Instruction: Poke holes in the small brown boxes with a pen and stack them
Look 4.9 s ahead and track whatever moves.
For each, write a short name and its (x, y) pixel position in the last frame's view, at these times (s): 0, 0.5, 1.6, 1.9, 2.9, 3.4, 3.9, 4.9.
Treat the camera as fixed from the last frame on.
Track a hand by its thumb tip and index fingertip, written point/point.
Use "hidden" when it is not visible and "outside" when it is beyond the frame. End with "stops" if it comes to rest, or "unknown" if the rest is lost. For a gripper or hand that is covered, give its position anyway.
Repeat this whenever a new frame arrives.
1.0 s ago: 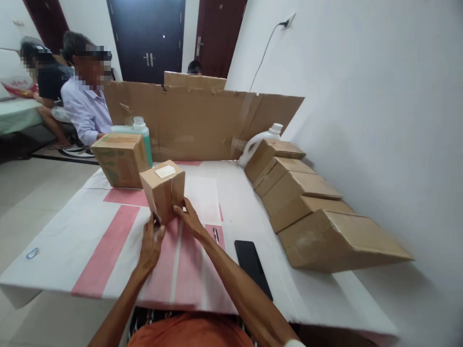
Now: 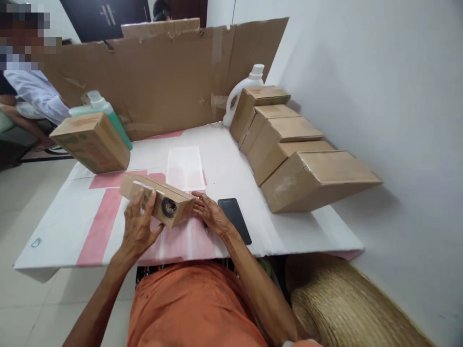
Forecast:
brown box with white label: (159, 200) (155, 205) (186, 260) (186, 256) (180, 257) (182, 254) (186, 258) (182, 258)
pen: (201, 206) (201, 206) (201, 206) (201, 206) (201, 203) (231, 201) (224, 212) (209, 196)
left hand: (162, 219)/(154, 192) (144, 197)/(148, 196) (170, 236)/(158, 216) (173, 210)/(170, 193) (155, 215)/(156, 204) (178, 220)/(165, 199) (186, 223)/(173, 198) (177, 224)/(161, 200)
right hand: (201, 194)/(192, 194) (191, 203)/(180, 186) (188, 236)/(177, 224) (191, 227)/(187, 211) (192, 209)/(195, 209) (210, 207)/(212, 211) (191, 212)/(190, 213) (202, 216)/(204, 220)

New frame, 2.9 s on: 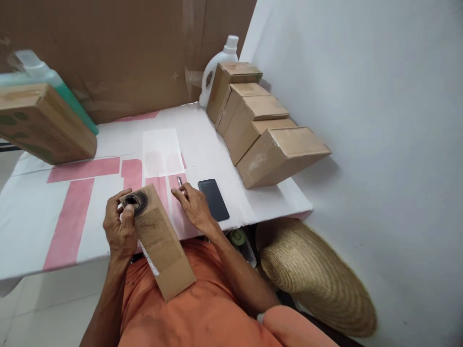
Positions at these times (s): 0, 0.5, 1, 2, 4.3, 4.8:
brown box with white label: (159, 243) (166, 239) (172, 241) (165, 242) (173, 264) (173, 265)
pen: (182, 187) (209, 182) (203, 193) (188, 180) hidden hidden
black smartphone: (213, 200) (213, 200) (213, 200) (213, 200) (165, 210) (163, 212)
left hand: (130, 205)/(131, 192) (157, 206)/(142, 187) (166, 208)/(149, 184) (157, 210)/(137, 188) (153, 210)/(141, 187) unknown
right hand: (172, 194)/(175, 194) (189, 190)/(193, 194) (169, 196)/(169, 197) (183, 199)/(185, 203) (174, 190)/(152, 207) (173, 190)/(147, 214)

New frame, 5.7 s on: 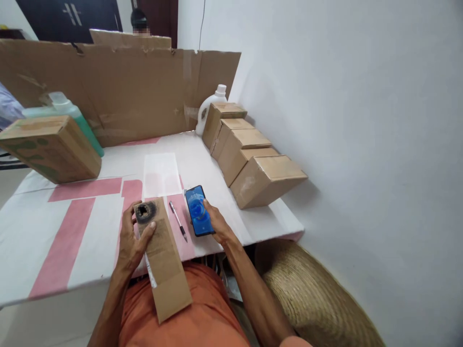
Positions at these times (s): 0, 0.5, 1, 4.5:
brown box with white label: (163, 258) (164, 252) (164, 248) (287, 199)
brown box with green coconut print: (52, 149) (52, 149) (52, 149) (66, 184)
left hand: (154, 221)/(141, 205) (141, 214)/(135, 198) (140, 253)/(144, 230) (83, 226)/(73, 216)
right hand: (202, 198)/(196, 212) (197, 209)/(199, 204) (180, 229)/(160, 230) (122, 200)/(117, 185)

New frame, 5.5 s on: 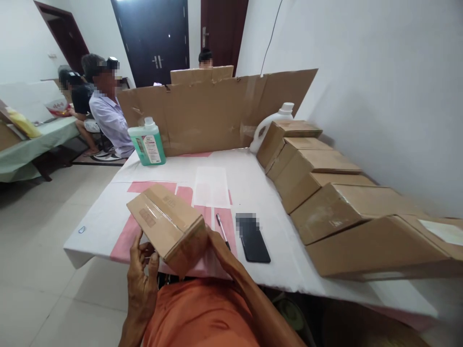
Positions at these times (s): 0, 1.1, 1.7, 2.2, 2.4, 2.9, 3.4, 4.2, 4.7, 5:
brown box with green coconut print: (169, 227) (179, 204) (200, 267) (195, 267) (207, 270) (218, 279) (199, 270) (221, 276) stops
pen: (222, 230) (222, 230) (222, 230) (222, 230) (224, 227) (231, 218) (238, 207) (290, 216) (249, 240) (244, 241)
left hand: (154, 251)/(140, 231) (145, 215)/(145, 207) (162, 256)/(159, 229) unknown
right hand: (206, 225)/(192, 236) (184, 226)/(190, 201) (215, 239)/(215, 241) (207, 244)/(216, 237) (204, 218)/(220, 200) (191, 215)/(199, 216) (230, 193)/(228, 192) (264, 209)/(264, 212) (222, 229)/(216, 228) (216, 234)/(212, 234)

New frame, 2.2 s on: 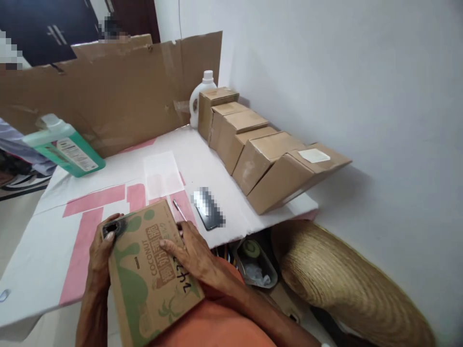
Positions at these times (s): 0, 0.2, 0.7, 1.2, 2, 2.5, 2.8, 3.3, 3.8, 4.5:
brown box with green coconut print: (153, 270) (164, 267) (176, 270) (161, 269) (177, 266) (178, 267) (179, 268) (177, 269) stops
pen: (179, 210) (180, 207) (183, 199) (186, 189) (224, 182) (193, 221) (189, 223) (211, 198) (177, 195) (186, 195)
right hand: (159, 242)/(171, 228) (146, 219)/(160, 192) (132, 221)/(146, 217) (161, 184)/(162, 183) (195, 187)/(197, 189) (159, 226)/(154, 227) (156, 232)/(153, 235) (185, 190)/(180, 195) (181, 208)/(187, 211) (201, 218)/(210, 211)

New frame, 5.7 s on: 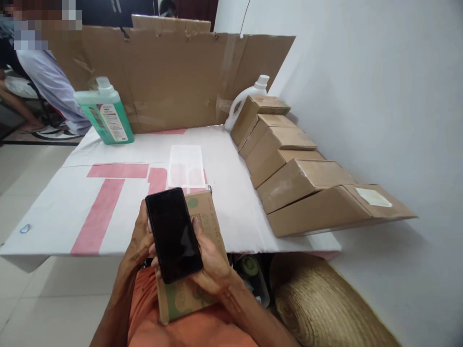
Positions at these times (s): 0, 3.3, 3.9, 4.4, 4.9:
brown box with green coconut print: (199, 253) (172, 259) (184, 249) (186, 241) (171, 241)
black smartphone: (174, 234) (212, 238) (232, 211) (229, 214) (234, 219)
left hand: (165, 220)/(159, 211) (166, 211)/(157, 197) (164, 208)/(155, 196) (152, 205)/(147, 190) (122, 248)/(145, 230)
right hand: (190, 214)/(157, 236) (233, 217)/(194, 230) (236, 199)/(234, 213) (234, 212)/(233, 206) (213, 275)/(200, 227)

